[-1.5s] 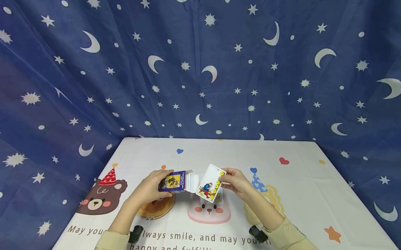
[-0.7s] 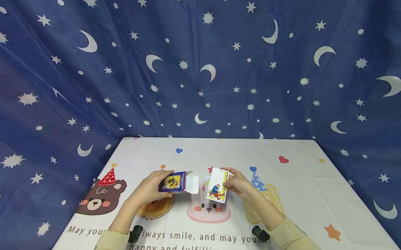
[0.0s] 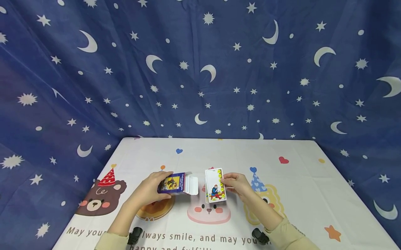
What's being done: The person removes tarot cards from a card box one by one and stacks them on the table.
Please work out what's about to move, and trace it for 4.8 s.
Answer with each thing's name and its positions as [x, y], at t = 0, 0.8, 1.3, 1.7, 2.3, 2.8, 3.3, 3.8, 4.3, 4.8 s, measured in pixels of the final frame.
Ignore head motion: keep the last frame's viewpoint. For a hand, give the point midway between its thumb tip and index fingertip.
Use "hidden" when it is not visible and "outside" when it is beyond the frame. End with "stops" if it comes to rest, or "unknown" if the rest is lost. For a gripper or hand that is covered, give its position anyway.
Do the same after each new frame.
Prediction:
right hand: [221, 180] [224, 180] [221, 181] [221, 182] [221, 185] [221, 185] [221, 185] [222, 186] [224, 191] [222, 193]

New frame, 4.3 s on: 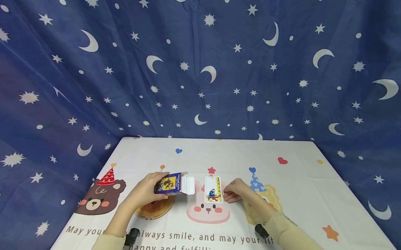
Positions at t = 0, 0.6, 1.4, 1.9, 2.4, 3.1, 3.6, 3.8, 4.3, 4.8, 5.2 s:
purple tarot card box: [168, 183] [167, 183] [167, 183] [166, 182] [167, 182] [170, 182] [173, 182] [174, 182] [178, 181] stops
right hand: [223, 191] [222, 193] [205, 200] [205, 202] [206, 201] [215, 186] [215, 182] [212, 181] [210, 176] [206, 179] [200, 180]

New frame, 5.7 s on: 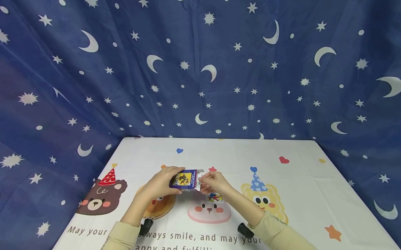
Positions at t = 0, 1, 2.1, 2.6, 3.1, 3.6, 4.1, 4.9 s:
purple tarot card box: [184, 179] [185, 178] [181, 177] [179, 178] [177, 180] [174, 180] stops
tarot card with blue-robed figure: hidden [202, 178] [203, 178] [206, 177] [208, 179] [212, 181] [218, 179] [219, 179]
left hand: [183, 180] [184, 179] [180, 178] [178, 179] [176, 181] [174, 181] stops
right hand: [199, 180] [202, 183] [211, 180] [213, 180] [217, 180] [220, 179] [224, 177] [226, 175]

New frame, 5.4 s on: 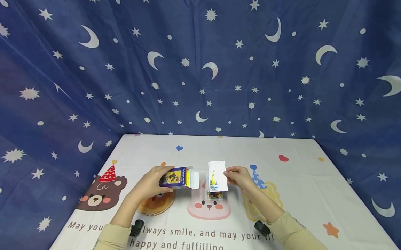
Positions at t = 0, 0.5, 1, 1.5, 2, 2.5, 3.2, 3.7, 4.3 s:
tarot card with blue-robed figure: [217, 176] [219, 178] [219, 178] [218, 184] [216, 185] stops
right hand: [224, 172] [225, 175] [225, 175] [225, 181] stops

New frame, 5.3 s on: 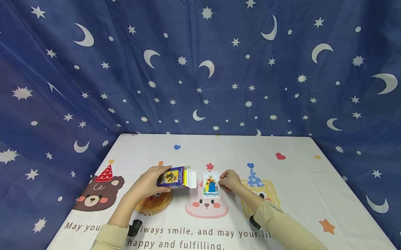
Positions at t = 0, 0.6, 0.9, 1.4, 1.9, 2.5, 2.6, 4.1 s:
right hand: [219, 181] [216, 179] [214, 174] [210, 174] [213, 174] [218, 171] stops

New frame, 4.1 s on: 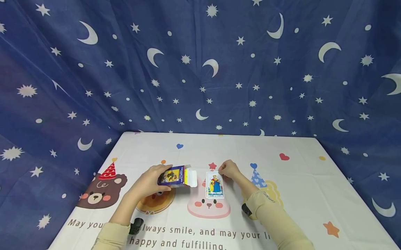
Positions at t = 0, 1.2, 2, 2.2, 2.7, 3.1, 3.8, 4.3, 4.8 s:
purple tarot card box: [172, 176] [171, 177] [172, 177] [171, 177] [173, 180] [175, 180] [179, 179] [183, 178] [185, 177]
yellow tarot card: [186, 176] [185, 177] [187, 178] [186, 178] [187, 181] [190, 180] [193, 180] [197, 180] [199, 179]
left hand: [171, 177] [170, 178] [171, 179] [171, 179] [172, 181] [175, 181] [179, 180] [182, 179] [184, 179]
right hand: [219, 172] [223, 182] [223, 175] [222, 174] [220, 173] [215, 176] [203, 178] [199, 178] [198, 180]

